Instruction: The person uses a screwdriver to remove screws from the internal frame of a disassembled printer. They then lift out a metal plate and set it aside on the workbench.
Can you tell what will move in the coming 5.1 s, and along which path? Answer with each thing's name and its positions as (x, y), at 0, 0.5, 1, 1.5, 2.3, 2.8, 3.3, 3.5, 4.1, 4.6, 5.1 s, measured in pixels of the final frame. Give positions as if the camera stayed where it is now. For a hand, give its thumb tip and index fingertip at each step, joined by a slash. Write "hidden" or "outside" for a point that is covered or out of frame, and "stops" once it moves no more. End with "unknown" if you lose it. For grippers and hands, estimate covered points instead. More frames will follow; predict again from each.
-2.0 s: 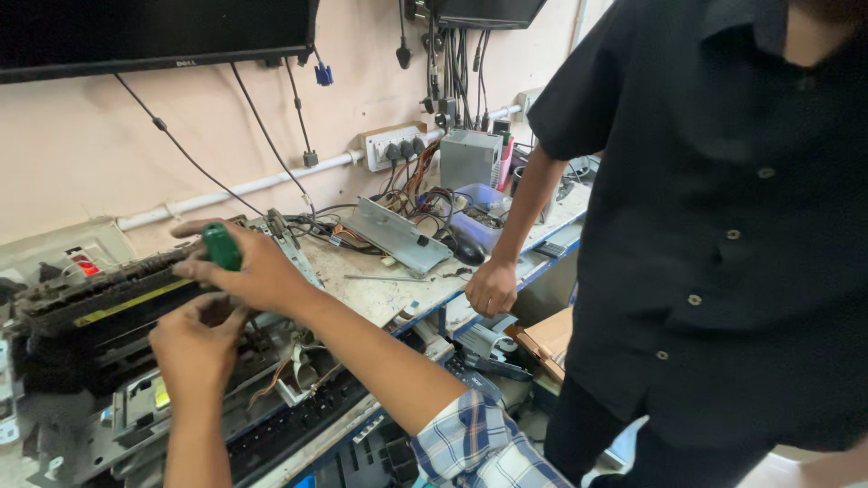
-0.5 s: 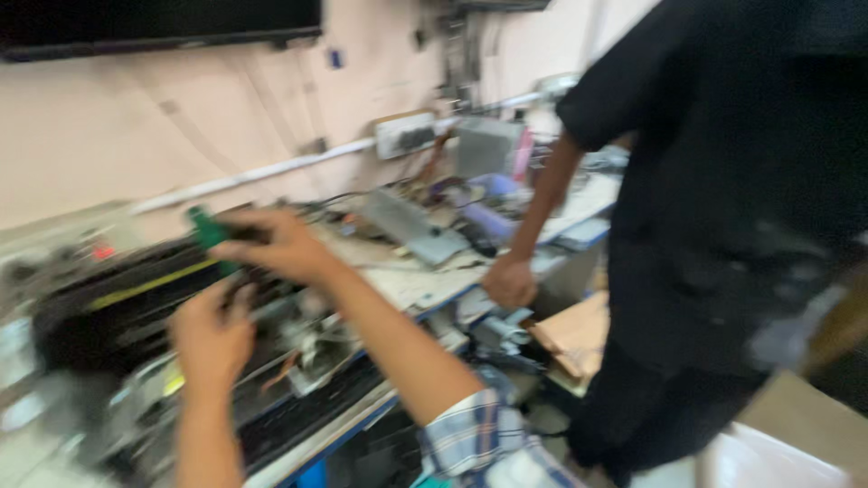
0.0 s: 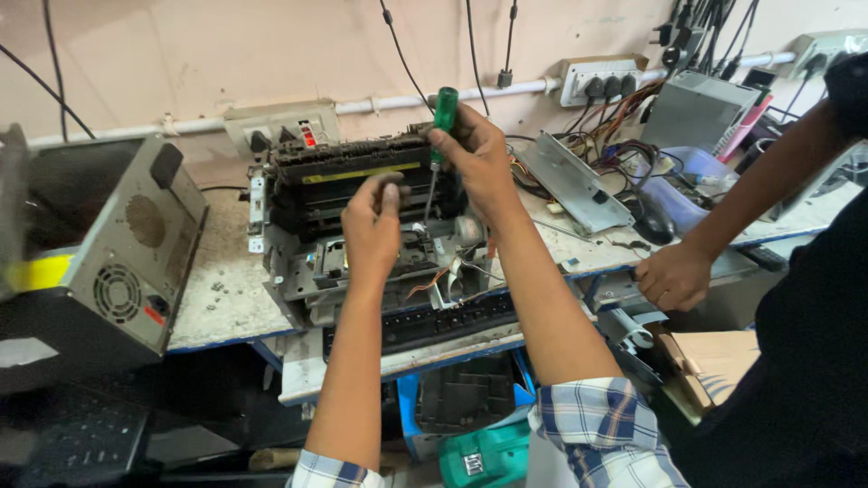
green-handled screwdriver: (439, 136) (490, 125) (488, 128) (468, 118) (427, 137) (423, 142) (423, 143) (420, 149) (428, 149) (418, 146) (424, 157)
left hand: (395, 187)/(400, 176) (408, 212)/(413, 184) (421, 203)/(416, 194) (425, 207)/(422, 199) (427, 205)/(423, 197) (430, 207)/(425, 199) (429, 209)/(424, 201) (427, 208)/(424, 198) (430, 210)/(426, 200) (424, 207)/(418, 196) (434, 208)/(425, 199)
right hand: (431, 133)/(430, 105) (507, 101)/(505, 84) (505, 103)/(503, 91) (464, 110)/(470, 84) (417, 153)/(423, 118) (414, 157)/(419, 124) (415, 153)/(412, 119) (423, 154)/(415, 118) (412, 169)/(422, 106) (416, 155)/(415, 124) (423, 164)/(415, 137)

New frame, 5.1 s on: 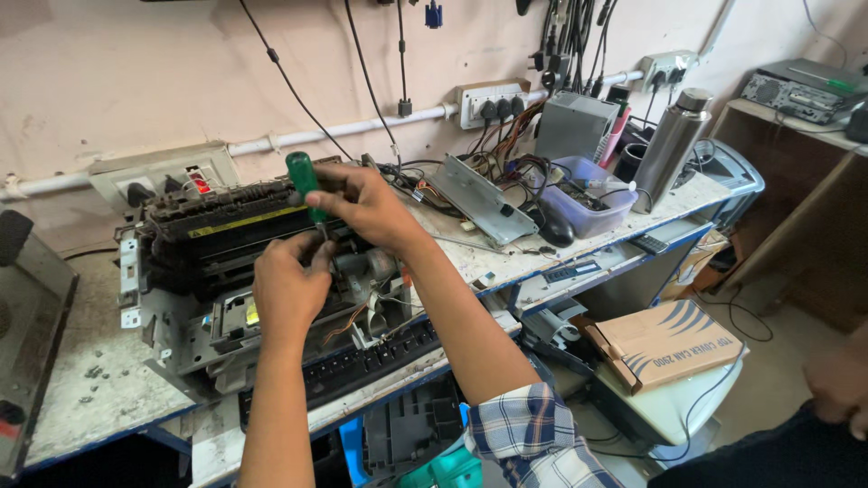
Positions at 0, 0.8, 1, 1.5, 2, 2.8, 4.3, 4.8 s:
green-handled screwdriver: (311, 194) (290, 184) (309, 178) (311, 183) (318, 180) (308, 179) (309, 184) (307, 186)
left hand: (332, 245)/(321, 236) (317, 241)/(308, 230) (327, 234)/(316, 224) (322, 239)/(315, 230) (329, 227)/(314, 213) (326, 220)/(318, 204) (329, 222)/(309, 219) (319, 226)/(312, 212)
right hand: (309, 203)/(298, 174) (294, 205)/(287, 169) (299, 209)/(299, 173) (302, 211)/(297, 181) (301, 214)/(307, 189) (305, 202)/(292, 164) (306, 204)/(296, 144) (300, 203)/(290, 149)

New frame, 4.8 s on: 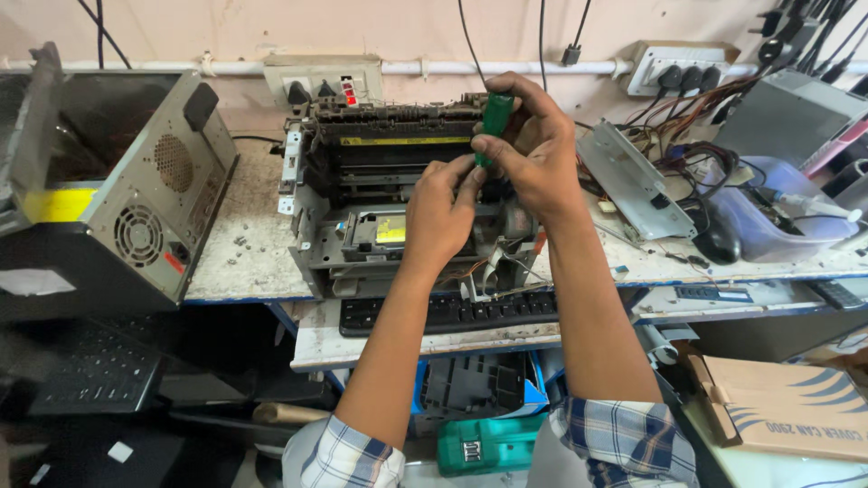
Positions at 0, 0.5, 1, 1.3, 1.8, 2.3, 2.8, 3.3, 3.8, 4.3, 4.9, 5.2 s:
green-handled screwdriver: (491, 129) (498, 126) (498, 139) (491, 150) (560, 148) (628, 218) (605, 228) (580, 231) (591, 234) (585, 230) stops
left hand: (482, 173)/(478, 157) (489, 172)/(479, 147) (471, 159)/(477, 145) (466, 155)/(472, 145) (464, 149)/(473, 146) (474, 143)/(473, 146) (473, 164)/(475, 163) (284, 251)/(283, 249) (305, 204)/(297, 207) (298, 201)/(296, 213) stops
right hand: (477, 144)/(491, 84) (489, 142)/(503, 75) (507, 155)/(504, 85) (499, 156)/(492, 90) (548, 166)/(605, 112) (627, 222)/(668, 212) (610, 242)/(623, 238) (596, 248)/(597, 236) (603, 248)/(604, 232) (597, 240)/(600, 226) stops

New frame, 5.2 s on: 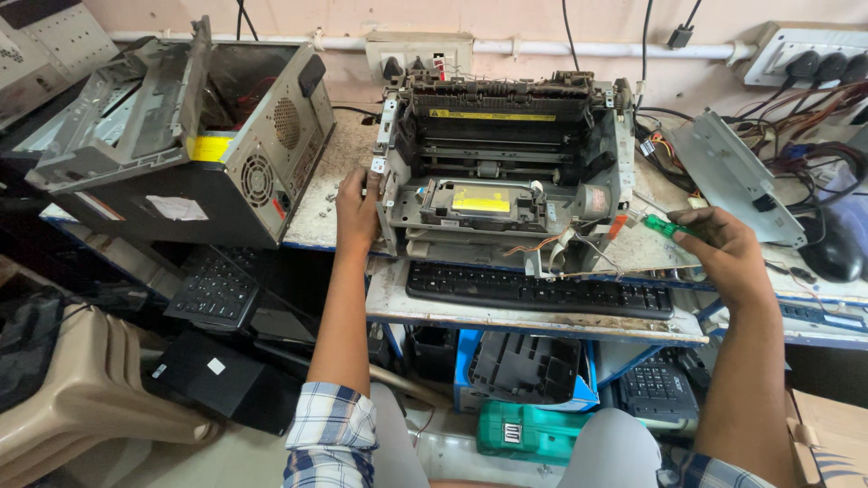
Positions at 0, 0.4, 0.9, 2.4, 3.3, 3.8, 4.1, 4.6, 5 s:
brown circuit board with metal bracket: (617, 274) (617, 274) (617, 274) (617, 274) (611, 275) (606, 247) (618, 267) (618, 234) (562, 162)
left hand: (376, 172)/(372, 184) (376, 171)/(372, 186) (379, 173)/(375, 183) (376, 171)/(377, 181) (374, 172)/(379, 183) (375, 173)/(381, 181) (376, 173)/(382, 182) (356, 170)/(370, 174) (399, 250)/(395, 247)
right hand: (676, 237)/(681, 223) (677, 235)/(683, 221) (679, 239)/(685, 225) (697, 230)/(698, 222) (639, 269)/(639, 248) (605, 288)/(614, 219) (624, 302)/(623, 233) (650, 244)/(577, 206) (604, 216)/(515, 211)

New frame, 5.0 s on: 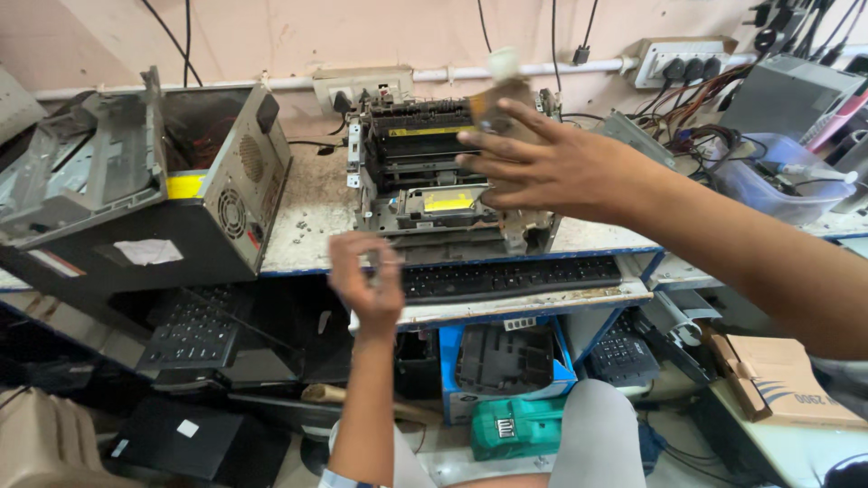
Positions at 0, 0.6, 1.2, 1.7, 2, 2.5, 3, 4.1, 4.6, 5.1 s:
brown circuit board with metal bracket: (513, 156) (454, 177) (451, 229) (459, 253) (459, 221) (575, 196) (610, 263) (505, 287) (468, 211) (442, 190)
left hand: (388, 250)/(384, 249) (417, 200)/(451, 136) (422, 255)/(421, 196) (435, 278)/(422, 232) (422, 209)/(452, 185) (599, 210)/(650, 196) (490, 250)/(478, 235) (543, 362)/(473, 281) (435, 258)/(436, 196) (408, 222)/(412, 168)
right hand: (557, 192)/(483, 201) (501, 212)/(463, 221) (612, 160)/(629, 134) (548, 266)/(551, 249) (554, 254)/(558, 242) (534, 256)/(536, 202) (544, 267)/(591, 217) (482, 268)/(513, 257) (479, 291)/(515, 260) (545, 379)/(560, 357)

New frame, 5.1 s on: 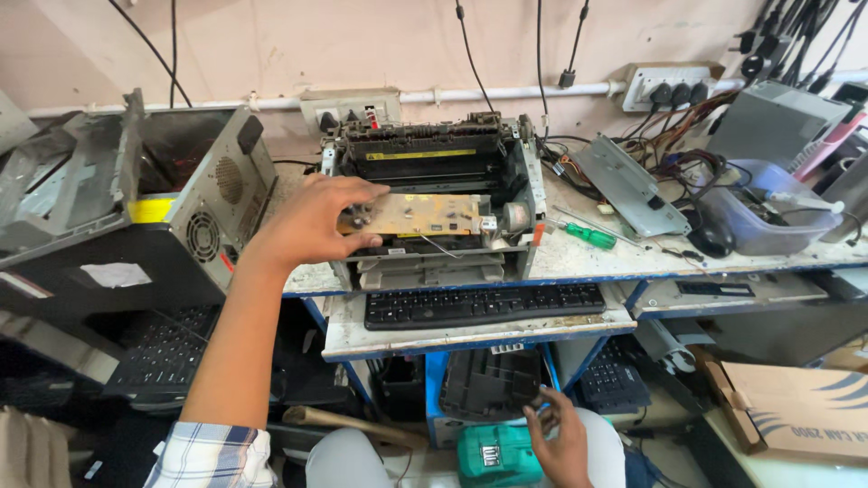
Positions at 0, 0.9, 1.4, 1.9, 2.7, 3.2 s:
left hand: (378, 248)/(385, 192) (395, 231)/(401, 198) (387, 246)/(397, 210) (386, 219)/(384, 194) (396, 220)/(380, 194) (395, 221)/(382, 195)
right hand: (526, 413)/(542, 390) (504, 261)/(508, 195) (493, 250)/(479, 205) (483, 241)/(487, 211) (486, 232)/(488, 227) (485, 256)/(501, 253)

